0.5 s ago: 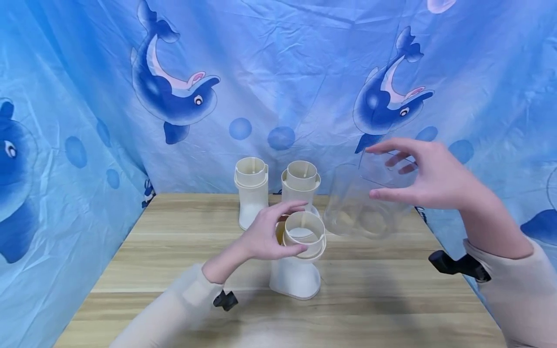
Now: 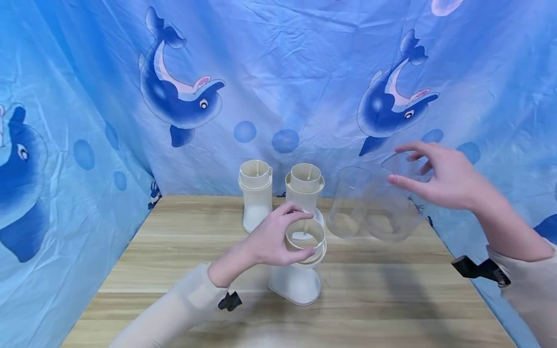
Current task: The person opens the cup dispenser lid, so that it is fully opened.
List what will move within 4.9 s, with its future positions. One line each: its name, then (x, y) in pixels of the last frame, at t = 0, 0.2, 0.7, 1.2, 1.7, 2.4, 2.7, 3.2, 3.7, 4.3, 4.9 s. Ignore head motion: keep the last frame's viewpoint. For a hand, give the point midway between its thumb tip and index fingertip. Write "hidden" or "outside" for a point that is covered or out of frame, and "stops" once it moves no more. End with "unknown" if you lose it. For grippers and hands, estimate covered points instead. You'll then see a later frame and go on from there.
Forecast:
clear plastic dispenser lid: (402, 196) (411, 194) (422, 186) (430, 184) (437, 185) (428, 200) (423, 208) (419, 214) stops
white cup dispenser base: (299, 261) (296, 261) (292, 261) (288, 259) (286, 262) (286, 263) (285, 263) (285, 262) (285, 261) (272, 254) (242, 240)
left hand: (309, 236) (304, 236) (305, 236) (301, 235) (300, 238) (300, 237) (300, 237) (300, 237) (298, 238) (279, 228) (240, 209)
right hand: (390, 164) (399, 160) (418, 152) (436, 150) (444, 152) (432, 170) (426, 183) (422, 190) stops

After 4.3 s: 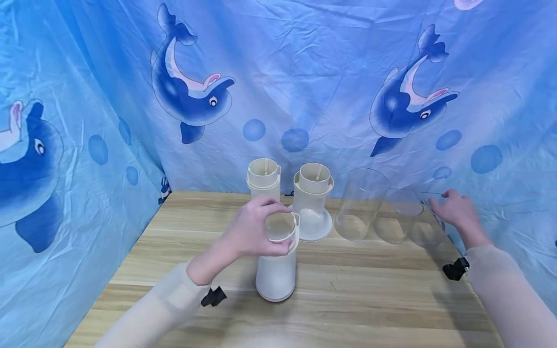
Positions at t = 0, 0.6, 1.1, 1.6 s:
white cup dispenser base: (278, 255) (248, 240) (229, 220) (224, 206)
left hand: (285, 229) (247, 209) (225, 190) (220, 178)

